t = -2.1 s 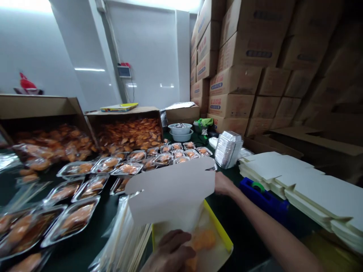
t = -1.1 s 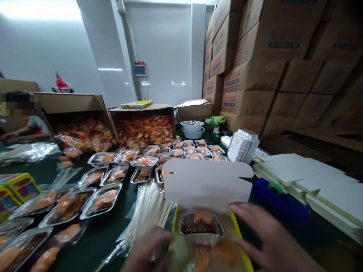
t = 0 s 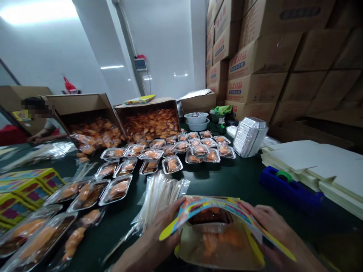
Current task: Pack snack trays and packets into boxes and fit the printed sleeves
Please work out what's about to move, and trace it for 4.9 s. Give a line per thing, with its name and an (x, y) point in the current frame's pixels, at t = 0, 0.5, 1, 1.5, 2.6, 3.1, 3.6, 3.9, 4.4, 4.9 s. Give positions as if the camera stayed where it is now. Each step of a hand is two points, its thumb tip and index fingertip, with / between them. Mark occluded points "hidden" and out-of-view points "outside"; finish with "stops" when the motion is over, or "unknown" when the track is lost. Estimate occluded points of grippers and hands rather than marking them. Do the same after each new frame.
yellow printed snack box: (216, 230) (210, 239) (214, 242) (209, 192) (207, 192) (207, 193) (205, 192) (210, 189) (214, 189) (215, 190)
left hand: (181, 227)/(186, 200) (164, 225)/(189, 216) (191, 259)/(207, 235) (199, 190)/(202, 178) (174, 173)/(176, 179) (174, 180)/(176, 184) (188, 197)/(193, 173) (204, 190)/(206, 171) (203, 187)/(206, 171) (203, 186)/(205, 171)
right hand: (249, 230)/(239, 203) (233, 238)/(221, 213) (223, 271)/(211, 227) (223, 185)/(218, 175) (209, 188)/(203, 173) (208, 191)/(203, 175) (206, 192)/(202, 174) (215, 192)/(206, 173) (246, 170)/(241, 175) (241, 175)/(236, 177)

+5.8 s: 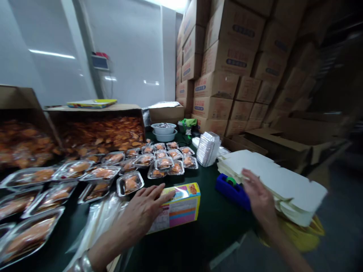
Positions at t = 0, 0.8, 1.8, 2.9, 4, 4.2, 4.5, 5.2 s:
left hand: (159, 205)/(173, 193) (162, 204)/(171, 191) (150, 211)/(166, 189) (181, 206)/(186, 182) unknown
right hand: (243, 184)/(239, 174) (250, 176)/(256, 189) (209, 227)/(183, 205) (204, 242)/(195, 232) unknown

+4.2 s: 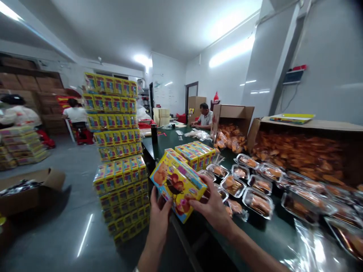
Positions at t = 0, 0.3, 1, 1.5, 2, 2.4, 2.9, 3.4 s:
yellow printed snack box: (178, 185) (172, 152) (178, 143) (175, 141) (181, 154) (183, 157) stops
left hand: (172, 197)/(156, 188) (160, 169)/(153, 158) (176, 165)/(179, 162) (176, 165)/(177, 160) (179, 162)/(176, 158) (175, 144)/(173, 142) (176, 148)/(174, 144) (177, 146)/(174, 146)
right hand: (190, 205)/(198, 180) (181, 164)/(189, 147) (182, 151)/(185, 139) (182, 148)/(189, 138) (187, 162)/(186, 152) (187, 163)/(187, 153) (188, 168)/(184, 154) (189, 168)/(187, 156)

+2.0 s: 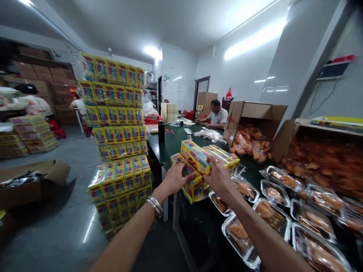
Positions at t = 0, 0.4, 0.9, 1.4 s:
left hand: (196, 173)/(190, 165) (189, 145)/(186, 142) (189, 150)/(186, 145) (191, 148)/(186, 147)

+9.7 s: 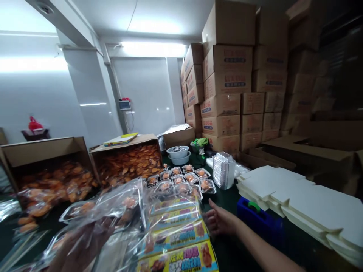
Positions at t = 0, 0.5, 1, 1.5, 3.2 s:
clear plastic bag: hidden (154, 233) (160, 259) (153, 269) outside

